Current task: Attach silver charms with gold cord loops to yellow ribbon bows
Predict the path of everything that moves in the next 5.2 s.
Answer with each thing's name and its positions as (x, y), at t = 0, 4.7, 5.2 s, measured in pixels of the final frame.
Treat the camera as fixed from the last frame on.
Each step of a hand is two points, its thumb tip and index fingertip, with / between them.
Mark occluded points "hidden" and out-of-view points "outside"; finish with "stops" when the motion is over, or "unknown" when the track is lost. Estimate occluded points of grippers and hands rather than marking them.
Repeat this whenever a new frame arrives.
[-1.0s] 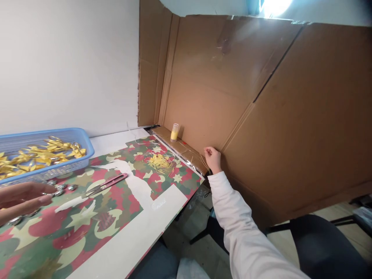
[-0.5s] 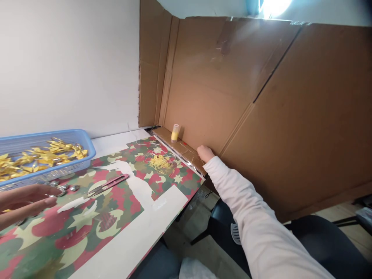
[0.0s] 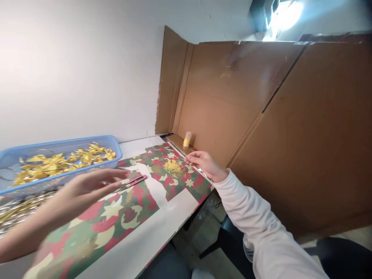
needle with yellow thread: (188, 164) outside outside
right hand: (185, 156)/(185, 161) outside outside

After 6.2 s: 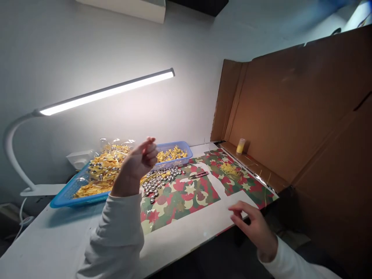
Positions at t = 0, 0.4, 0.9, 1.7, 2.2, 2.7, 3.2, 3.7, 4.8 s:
needle with yellow thread: (189, 193) (198, 183) (208, 172) (247, 187) (220, 219) (204, 202) (202, 206) stops
left hand: (153, 138)/(148, 147) (203, 158)/(200, 173) (208, 159)/(207, 165) (223, 206)/(222, 229) outside (149, 185)/(148, 184) (167, 175)/(166, 177) (182, 187)/(183, 189) (184, 187)/(182, 188)
right hand: (231, 213)/(228, 212) (208, 168)/(202, 161) (211, 174)/(207, 175) (287, 146)/(278, 147) (242, 153)/(239, 156) (201, 164)/(201, 166) (190, 177)/(191, 180) (190, 180)/(190, 185) (189, 186)/(189, 188)

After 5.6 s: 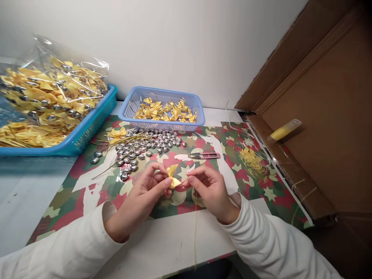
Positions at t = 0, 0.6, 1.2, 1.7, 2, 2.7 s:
yellow ribbon bow: (173, 177) (175, 187) (176, 190) stops
left hand: (173, 178)/(166, 175) (176, 187)/(175, 177) (177, 189)/(180, 178) (178, 189)/(180, 179) (176, 191)/(179, 179) (178, 194)/(179, 181)
right hand: (188, 176)/(187, 179) (183, 187)/(178, 191) (183, 189)/(177, 193) (182, 189)/(178, 193) (183, 190)/(181, 195) (178, 192)/(179, 195)

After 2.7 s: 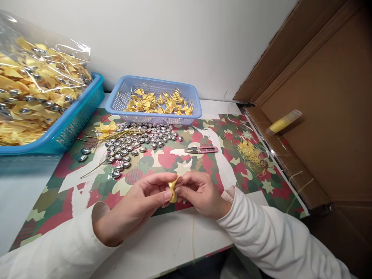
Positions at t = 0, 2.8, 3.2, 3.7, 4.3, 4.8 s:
needle with yellow thread: (194, 232) (151, 218) (163, 174) stops
yellow ribbon bow: (173, 189) (153, 174) (153, 174) (153, 174) (153, 174) (159, 168)
silver charm with gold cord loop: hidden hidden (120, 165) (157, 169) (159, 174) (167, 190)
left hand: (174, 192)/(175, 178) (134, 162)/(137, 160) (133, 162)/(134, 166) (156, 167)/(158, 169) (157, 171)/(161, 170) (157, 174)/(157, 180)

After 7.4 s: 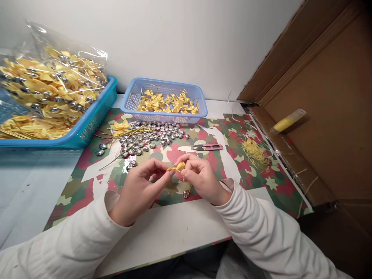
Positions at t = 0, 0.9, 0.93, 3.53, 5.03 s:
yellow ribbon bow: (178, 167) (178, 167) (178, 167) (176, 170) (180, 178)
silver charm with gold cord loop: (186, 194) (186, 194) (186, 194) hidden (181, 183)
pink thread snips: (208, 147) (208, 147) (208, 147) (208, 147) (198, 169)
left hand: (173, 173)/(170, 175) (171, 175)/(172, 179) (171, 176)/(172, 179) (165, 178)/(173, 181) (167, 185)/(173, 189)

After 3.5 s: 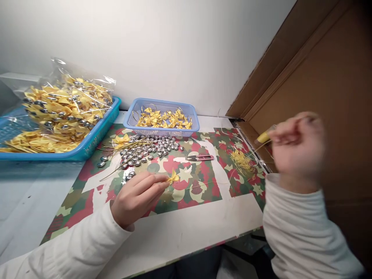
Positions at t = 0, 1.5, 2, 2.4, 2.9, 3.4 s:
yellow ribbon bow: (173, 178) (175, 186) (176, 190) stops
silver charm with gold cord loop: hidden (176, 190) (176, 196) stops
pink thread snips: (201, 158) (191, 177) (190, 183) stops
left hand: (163, 186)/(169, 189) (164, 192)/(170, 195) (163, 196)/(172, 198) (162, 195)/(169, 199) (160, 197)/(168, 200) (159, 197)/(168, 200)

